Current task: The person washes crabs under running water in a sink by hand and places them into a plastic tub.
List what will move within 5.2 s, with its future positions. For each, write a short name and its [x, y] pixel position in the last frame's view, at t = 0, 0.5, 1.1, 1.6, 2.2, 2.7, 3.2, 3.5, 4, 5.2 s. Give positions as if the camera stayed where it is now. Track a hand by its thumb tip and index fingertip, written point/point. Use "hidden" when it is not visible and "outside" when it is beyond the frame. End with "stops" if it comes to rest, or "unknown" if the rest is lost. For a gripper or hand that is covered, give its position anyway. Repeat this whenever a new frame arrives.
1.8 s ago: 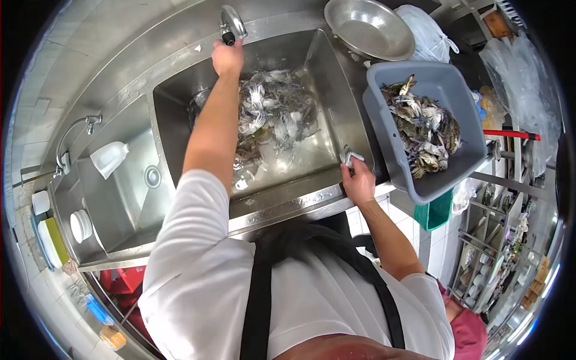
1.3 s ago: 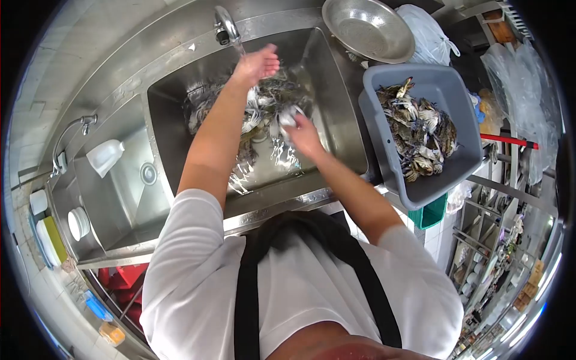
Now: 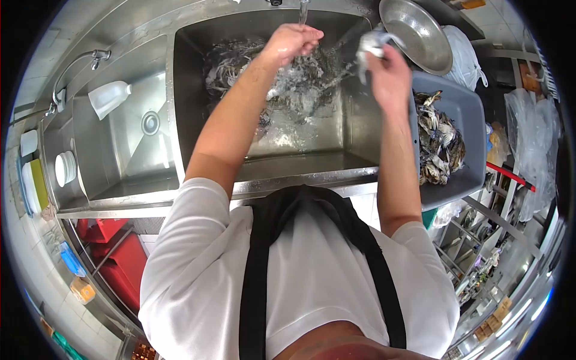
white crab piece: hidden hidden hidden hidden hidden hidden [281, 91] [295, 105] [297, 103] [339, 80]
left hand: [320, 35]/[320, 36] [267, 97]/[265, 96] outside outside/[269, 0] [332, 43]/[330, 49] [249, 90]/[241, 90] [281, 98]/[274, 86] [284, 115]/[282, 99] [287, 111]/[286, 107] [376, 26]/[370, 27]
right hand: [368, 54]/[373, 45] [450, 137]/[458, 138] [340, 130]/[343, 123] [340, 131]/[343, 124] [331, 146]/[335, 139] [337, 154]/[341, 148] [300, 111]/[300, 109] [292, 113]/[289, 109] [294, 109]/[296, 104] [336, 74]/[337, 75]

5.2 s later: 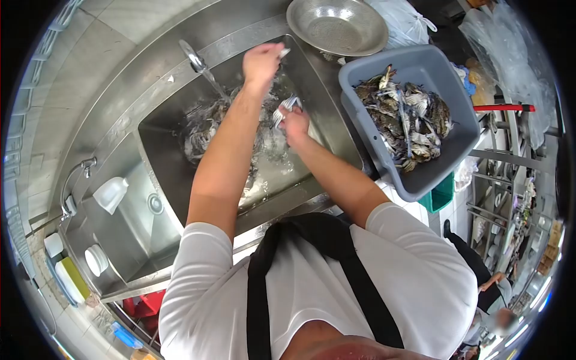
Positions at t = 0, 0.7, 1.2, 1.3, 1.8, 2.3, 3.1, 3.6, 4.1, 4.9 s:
white crab piece: [285, 110] [223, 105] [209, 93] [218, 83] hidden hidden hidden hidden hidden hidden
small white shell fragment: [284, 52] [326, 43] [356, 39] stops
white crab piece: hidden hidden hidden hidden [241, 112] [258, 117] hidden hidden hidden hidden
white crab piece with blue legs: hidden hidden hidden hidden hidden hidden hidden [256, 139] [251, 153] [259, 141]
left hand: [283, 45]/[281, 48] [220, 72]/[221, 67] [216, 161]/[219, 162] [230, 164]/[230, 165] [249, 144]/[246, 139] [243, 125]/[244, 119] [250, 115]/[242, 115] [254, 148]/[246, 141] [247, 168]/[245, 159] [246, 143]/[249, 143]
right hand: [279, 106]/[282, 106] [220, 100]/[220, 99] [200, 102]/[207, 98] [215, 97]/[225, 84] [433, 126]/[448, 115] [254, 137]/[257, 121] [410, 135]/[421, 125] [260, 146]/[259, 143] [255, 162]/[254, 158] [256, 150]/[257, 146]

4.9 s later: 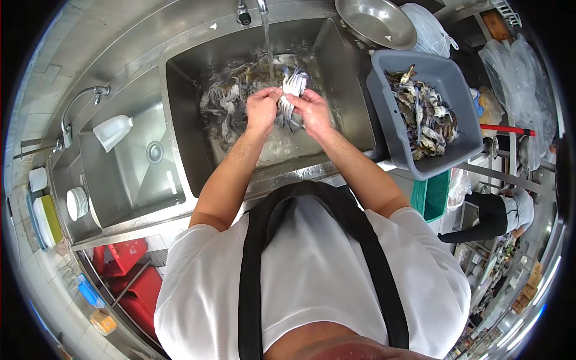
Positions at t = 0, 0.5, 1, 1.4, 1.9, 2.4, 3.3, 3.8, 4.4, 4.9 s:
white crab piece with blue legs: [292, 90] [291, 62] [269, 61] [310, 40] hidden hidden hidden hidden hidden hidden
crab piece with red-tipped claw: hidden hidden hidden hidden hidden [258, 82] [277, 79] [280, 81] [321, 85] [280, 70]
left hand: [279, 90]/[281, 91] [270, 56]/[270, 58] [321, 42]/[322, 37] [251, 44]/[252, 39] [237, 92]/[233, 90] [252, 87]/[254, 76] [274, 92]/[274, 89] [276, 93]/[275, 91] [325, 50]/[324, 49] [295, 35]/[296, 34]
right hand: [289, 96]/[290, 93] [287, 66]/[290, 69] [265, 68]/[266, 61] [309, 48]/[313, 45] [421, 103]/[433, 98] [288, 76]/[290, 64] [283, 90]/[280, 82] [286, 90]/[282, 89] [319, 83]/[318, 84] [279, 71]/[278, 69]

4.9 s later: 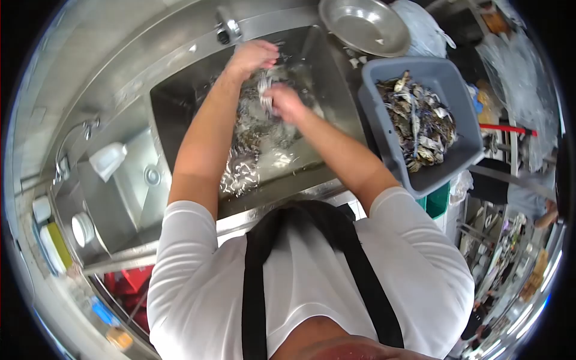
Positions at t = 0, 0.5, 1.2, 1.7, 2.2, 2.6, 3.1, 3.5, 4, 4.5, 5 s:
crab piece with red-tipped claw: [265, 93] [272, 48] hidden hidden hidden hidden hidden hidden hidden hidden hidden
white crab piece with blue claw: hidden hidden [219, 116] [249, 83] [405, 60] hidden hidden hidden hidden hidden hidden
white crab piece: hidden hidden hidden hidden hidden [249, 123] [255, 105] [266, 98] [263, 93] [253, 80] [345, 70]
left hand: [277, 54]/[278, 52] [213, 141]/[211, 137] [219, 115]/[216, 116] [230, 77]/[236, 75] [246, 126]/[246, 124] [240, 124]/[241, 123] [235, 102]/[238, 102] [254, 103]/[253, 93] [246, 86]/[248, 86] [258, 48]/[257, 49] [257, 57]/[256, 59]
right hand: [264, 95]/[262, 92] [263, 63]/[267, 54] [276, 115]/[278, 100] [240, 83]/[242, 79] [398, 74]/[413, 60] [340, 107]/[346, 97] [260, 112]/[255, 105] [262, 101]/[258, 99] [257, 95]/[257, 95] [249, 75]/[252, 75] [347, 75]/[351, 65]

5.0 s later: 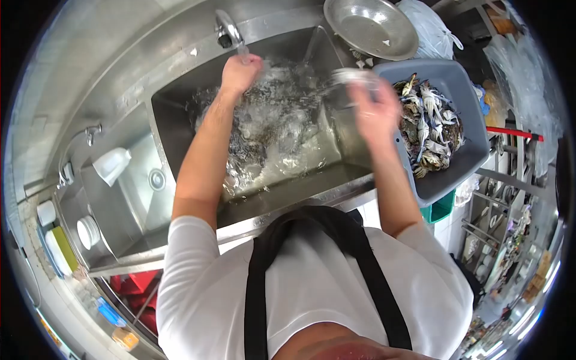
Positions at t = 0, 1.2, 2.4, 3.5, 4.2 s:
left hand: [260, 62]/[259, 64] [262, 124]/[261, 113] [263, 130]/[259, 127] [256, 121]/[258, 114] [255, 128]/[260, 123]
right hand: [355, 84]/[360, 73] [321, 136]/[328, 124] [399, 143]/[405, 134] [276, 117]/[273, 118] [266, 123]/[265, 123]

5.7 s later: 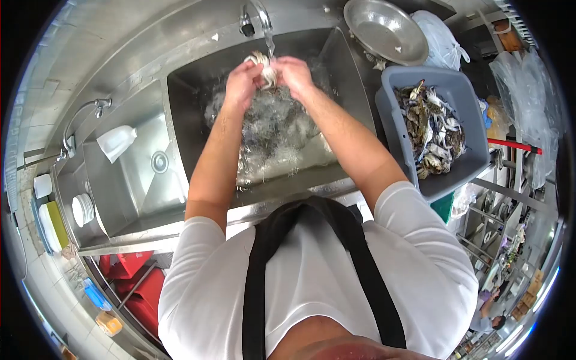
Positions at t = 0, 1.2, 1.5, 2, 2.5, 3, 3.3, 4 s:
left hand: [261, 63]/[263, 62] [241, 27]/[252, 25] [253, 28]/[244, 32] [294, 154]/[290, 153] [286, 147]/[276, 141] [279, 131]/[273, 125] [275, 126]/[273, 125] [278, 124]/[274, 127]
right hand: [272, 61]/[271, 63] [358, 143]/[361, 135] [364, 165]/[367, 162] [367, 164]/[369, 163] unknown

